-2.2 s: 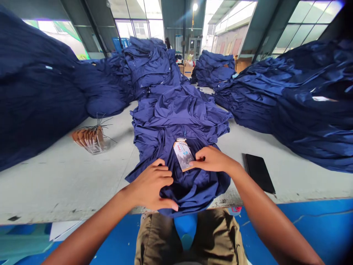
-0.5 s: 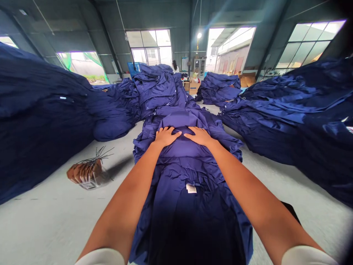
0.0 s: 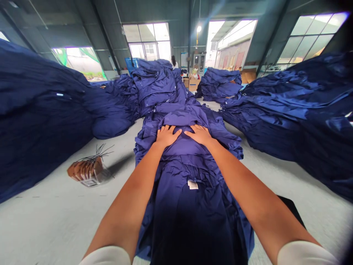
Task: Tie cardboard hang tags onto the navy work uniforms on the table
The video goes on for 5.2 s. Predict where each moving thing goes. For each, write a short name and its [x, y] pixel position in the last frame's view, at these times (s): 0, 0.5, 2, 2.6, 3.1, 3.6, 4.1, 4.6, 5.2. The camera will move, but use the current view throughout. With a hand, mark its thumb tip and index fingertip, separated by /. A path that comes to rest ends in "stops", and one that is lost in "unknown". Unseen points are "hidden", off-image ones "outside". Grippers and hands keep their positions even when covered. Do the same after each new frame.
navy work uniform: [192, 210] [192, 210] [192, 210] [192, 210] [192, 210] [192, 230] [193, 231] [193, 228] [191, 223]
cardboard hang tag: hidden hidden [112, 161] [152, 185] [201, 211] [209, 224] [206, 219] [205, 217] [204, 212]
left hand: [181, 130]/[175, 125] [142, 162]/[143, 165] [101, 190]/[98, 189] [112, 188]/[112, 190] [194, 197]/[195, 198] [192, 193]/[189, 193] [203, 197]/[199, 197] [188, 185]/[197, 182] [193, 173]/[191, 175]
right hand: [185, 131]/[189, 126] [157, 152]/[154, 156] [109, 163]/[112, 154] [154, 176]/[138, 174] [193, 196]/[184, 207] [207, 209]/[199, 207] [198, 185]/[197, 182] [202, 192]/[204, 193] [203, 187]/[205, 189]

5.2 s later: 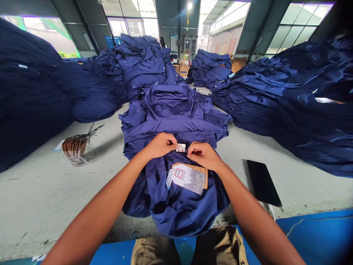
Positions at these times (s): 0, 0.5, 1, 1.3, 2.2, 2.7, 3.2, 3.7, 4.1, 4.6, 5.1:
cardboard hang tag: [189, 177] [188, 177] [188, 178] [188, 179] [188, 179] [188, 179] [189, 179] [187, 178] [186, 177] [184, 179] [193, 170]
left hand: [179, 146]/[177, 149] [174, 142]/[175, 145] [179, 149]/[180, 151] [179, 149]/[179, 151] [177, 153]/[182, 151] [178, 154]/[181, 154] [178, 151]/[180, 153] [181, 150]/[181, 152] [181, 149]/[182, 150] [180, 146]/[180, 146] [179, 146]/[177, 147]
right hand: [189, 156]/[190, 158] [188, 159]/[188, 161] [189, 157]/[187, 159] [189, 159]/[187, 161] [189, 158]/[188, 161] [189, 158]/[188, 160] [190, 158]/[189, 161] [185, 153]/[185, 157] [183, 152]/[182, 154] [168, 178]/[169, 173] [183, 150]/[184, 156]

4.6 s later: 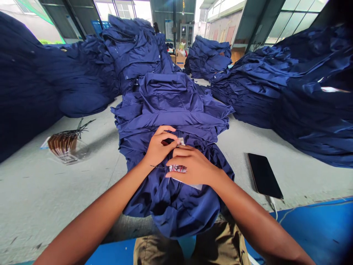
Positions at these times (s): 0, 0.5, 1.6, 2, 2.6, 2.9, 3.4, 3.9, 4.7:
cardboard hang tag: [184, 175] [194, 166] [191, 169] [192, 166] [193, 166] [193, 166] [193, 166] [190, 164] [198, 156]
left hand: [179, 141]/[178, 141] [178, 141]/[176, 142] [178, 141]/[176, 143] [172, 135]/[170, 139] [182, 144]/[180, 148] [183, 146]/[183, 149] [188, 152]/[178, 157] [181, 142]/[182, 142] [183, 143]/[182, 148]
right hand: [167, 175]/[168, 169] [183, 145]/[184, 151] [178, 155]/[180, 152] [187, 156]/[180, 152] [184, 143]/[182, 143] [184, 143]/[182, 143] [184, 144]/[184, 146] [186, 172]/[189, 158] [199, 148]/[194, 153]

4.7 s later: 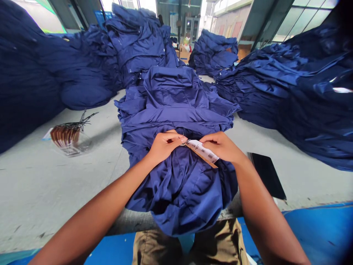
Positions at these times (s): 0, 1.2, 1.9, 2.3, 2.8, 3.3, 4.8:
cardboard hang tag: [202, 153] [198, 165] [199, 164] [199, 164] [198, 163] [197, 162] [191, 157]
left hand: [187, 140]/[186, 144] [193, 151]/[185, 156] [192, 149]/[188, 154] [193, 152]/[188, 156] [191, 149]/[184, 153] [190, 144]/[190, 145] [180, 136]/[185, 133]
right hand: [203, 145]/[198, 150] [186, 146]/[184, 147] [188, 142]/[187, 142] [186, 144]/[185, 144] [186, 143]/[187, 143] [196, 134]/[195, 133] [190, 138]/[189, 139]

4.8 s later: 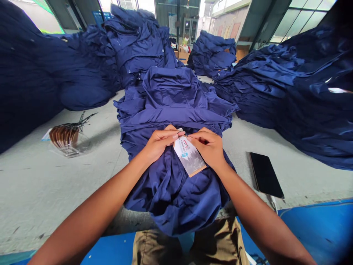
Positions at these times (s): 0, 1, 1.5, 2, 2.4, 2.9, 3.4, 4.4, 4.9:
cardboard hang tag: [190, 156] [191, 162] [191, 163] [192, 162] [192, 163] [192, 165] [192, 165] [187, 163] [191, 161]
left hand: [179, 136]/[184, 132] [188, 143]/[188, 144] [188, 143]/[185, 145] [188, 140]/[186, 142] [186, 138]/[186, 138] [187, 141]/[185, 141] [189, 144]/[187, 143] [182, 143]/[184, 143] [186, 142]/[186, 141]

